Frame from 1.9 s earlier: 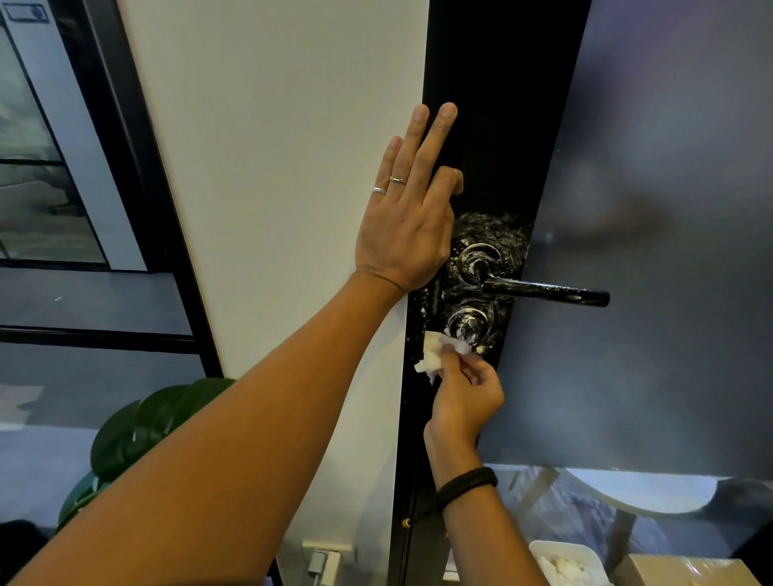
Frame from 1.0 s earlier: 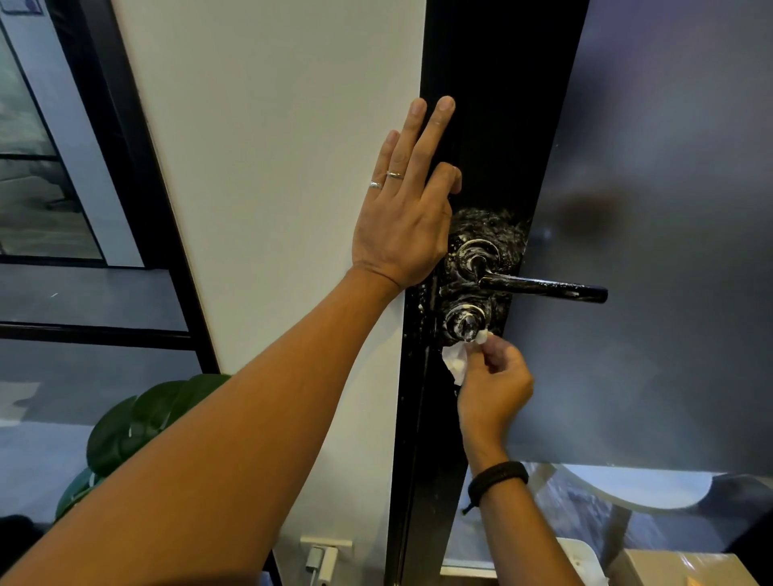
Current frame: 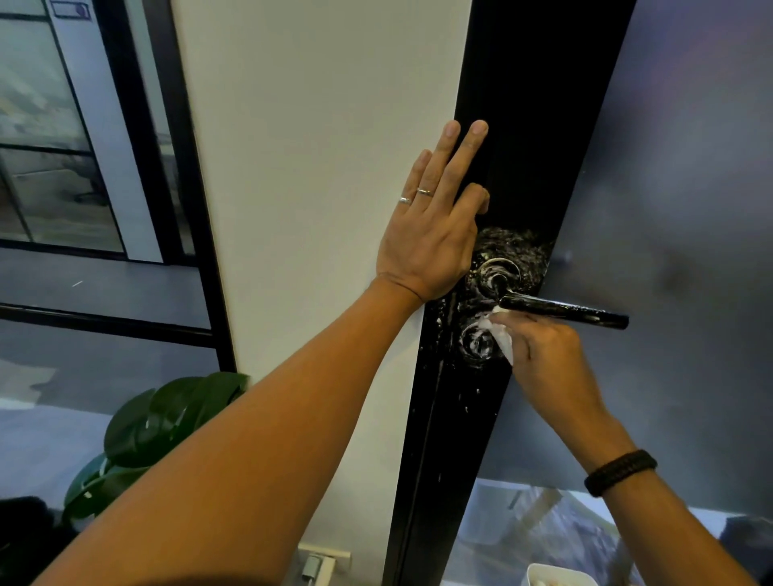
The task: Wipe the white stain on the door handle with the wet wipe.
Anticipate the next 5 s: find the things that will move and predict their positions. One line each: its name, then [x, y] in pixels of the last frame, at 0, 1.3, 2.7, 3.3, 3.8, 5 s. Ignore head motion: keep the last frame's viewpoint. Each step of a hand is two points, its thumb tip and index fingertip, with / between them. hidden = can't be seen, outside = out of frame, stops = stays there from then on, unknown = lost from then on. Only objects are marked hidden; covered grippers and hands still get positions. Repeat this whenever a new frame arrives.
white wet wipe: [499, 332] [493, 382] [500, 408] [486, 413] [511, 405] [512, 288]
left hand: [459, 207]/[473, 208] [461, 257]/[467, 245] [469, 368]/[476, 372] [463, 377]/[466, 383] [467, 410]/[524, 384] [458, 222]/[470, 207]
right hand: [506, 324]/[491, 312] [516, 365]/[510, 362] [557, 400]/[528, 391] [519, 399]/[523, 395] [526, 396]/[535, 374] [493, 276]/[479, 281]

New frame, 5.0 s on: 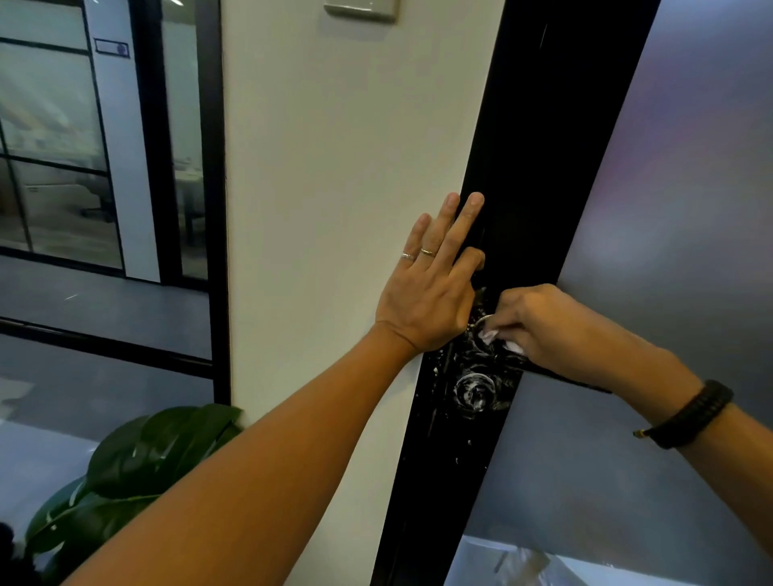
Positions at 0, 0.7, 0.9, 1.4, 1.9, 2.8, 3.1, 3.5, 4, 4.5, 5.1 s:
white wet wipe: [507, 343] [500, 330] [509, 330] [496, 329] [497, 359] [550, 373] [618, 394] [605, 392] [605, 399] [497, 369] [470, 339]
right hand: [490, 331]/[476, 334] [485, 323]/[497, 325] [500, 321]/[512, 318] [496, 321]/[494, 317] [504, 360]/[492, 358] [541, 376]/[545, 365] [613, 395]/[617, 383] [600, 394]/[616, 374] [600, 400]/[627, 393] [498, 375]/[507, 369] [479, 327]/[460, 362]

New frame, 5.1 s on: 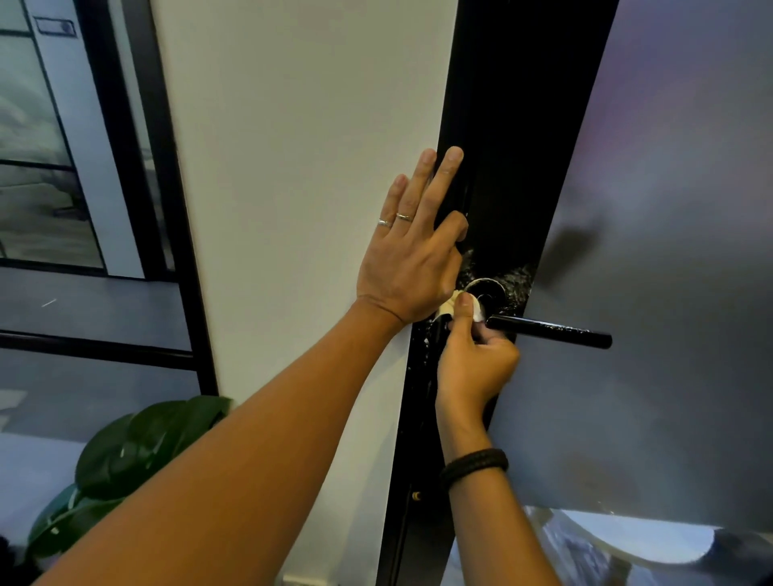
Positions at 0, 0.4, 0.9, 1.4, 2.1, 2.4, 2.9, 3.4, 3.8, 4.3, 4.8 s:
white wet wipe: [459, 307] [454, 320] [503, 312] [482, 328] [504, 284] [514, 308] [538, 264] [454, 271] [460, 256] [452, 289] [515, 294]
left hand: [451, 238]/[453, 238] [448, 245]/[451, 242] [447, 246]/[452, 243] [449, 244]/[452, 239] [446, 248]/[449, 243] [448, 245]/[451, 241] [439, 243]/[449, 232] [439, 225]/[451, 216] [435, 226]/[448, 208] [436, 222]/[449, 217] [432, 228]/[449, 224]
right hand: [468, 293]/[450, 331] [471, 305]/[464, 328] [508, 307]/[517, 304] [499, 319]/[499, 324] [499, 276]/[502, 268] [508, 303]/[524, 301] [525, 251]/[543, 250] [454, 275]/[451, 276] [460, 253]/[465, 247] [452, 283]/[452, 280] [505, 290]/[519, 291]

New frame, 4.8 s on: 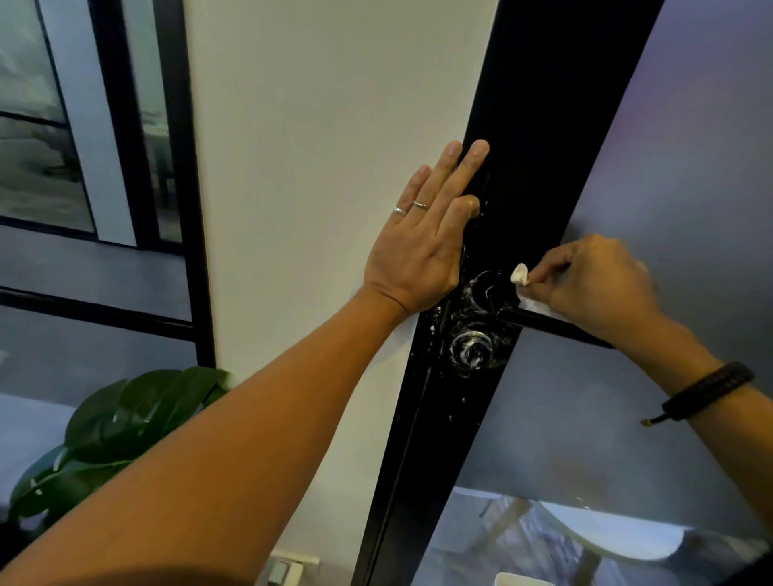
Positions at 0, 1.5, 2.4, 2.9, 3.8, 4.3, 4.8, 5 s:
white wet wipe: [525, 288] [511, 312] [465, 315] [481, 332] [502, 338] [450, 331] [456, 320] [474, 328]
left hand: [451, 213]/[468, 211] [451, 216]/[469, 209] [450, 218]/[468, 217] [451, 222]/[467, 219] [452, 220]/[467, 217] [456, 225]/[469, 221] [456, 228]/[468, 222] [458, 232]/[468, 226]
right hand: [516, 283]/[529, 285] [518, 322]/[519, 312] [459, 320]/[471, 298] [477, 320]/[486, 317] [488, 323]/[493, 324] [452, 331]/[455, 329] [453, 319]/[458, 307] [479, 339]/[478, 320]

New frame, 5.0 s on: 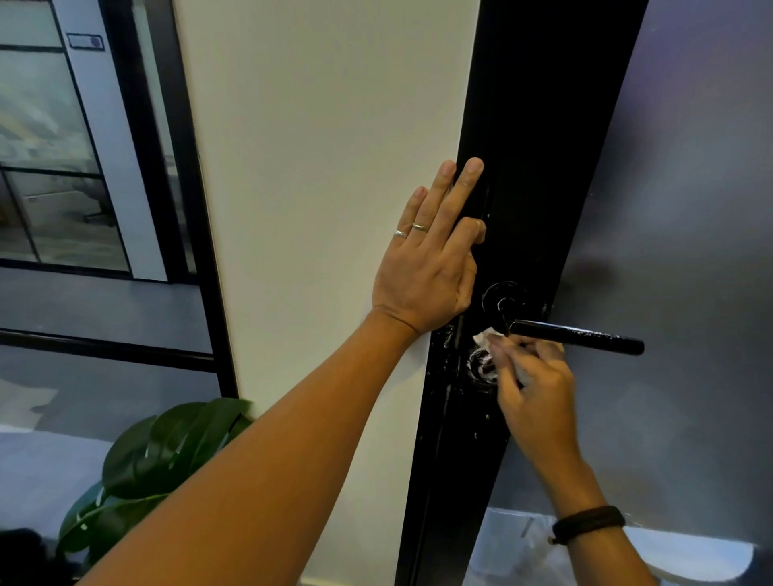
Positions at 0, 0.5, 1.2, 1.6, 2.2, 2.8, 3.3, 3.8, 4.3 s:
white wet wipe: [489, 342] [545, 323] [482, 344] [476, 348] [527, 345] [526, 381] [484, 359] [480, 361] [482, 390]
right hand: [495, 353]/[492, 333] [542, 326]/[556, 310] [511, 361]/[486, 340] [510, 365]/[478, 343] [526, 365]/[529, 354] [521, 390]/[518, 377] [522, 374]/[485, 364] [512, 382]/[489, 370] [492, 383]/[504, 373]

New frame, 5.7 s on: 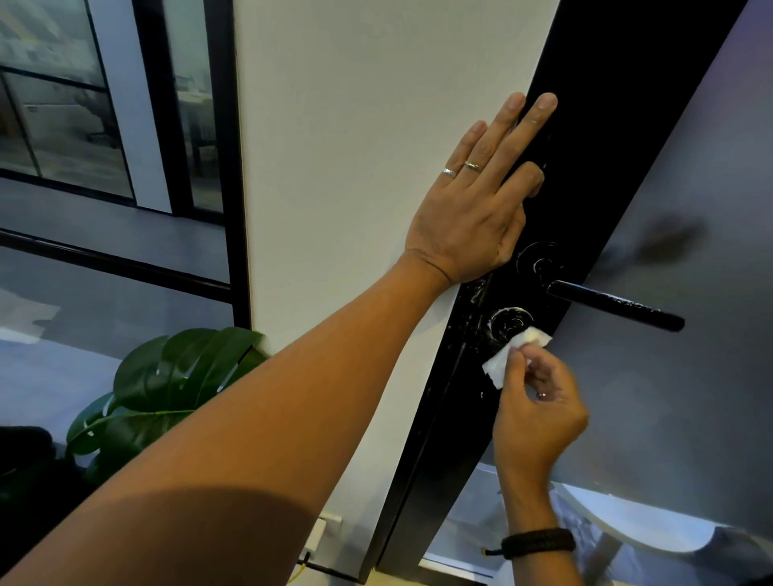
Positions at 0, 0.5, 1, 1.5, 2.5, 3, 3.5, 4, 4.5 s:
white wet wipe: [512, 354] [535, 306] [499, 310] [493, 370] [520, 364] [521, 360] [478, 354] [498, 372] [490, 362]
right hand: [519, 352]/[526, 344] [562, 324]/[545, 308] [542, 331]/[500, 303] [483, 386]/[494, 354] [509, 367]/[518, 353] [515, 364]/[520, 353] [505, 337]/[504, 340] [506, 358]/[509, 357] [492, 359]/[490, 354]

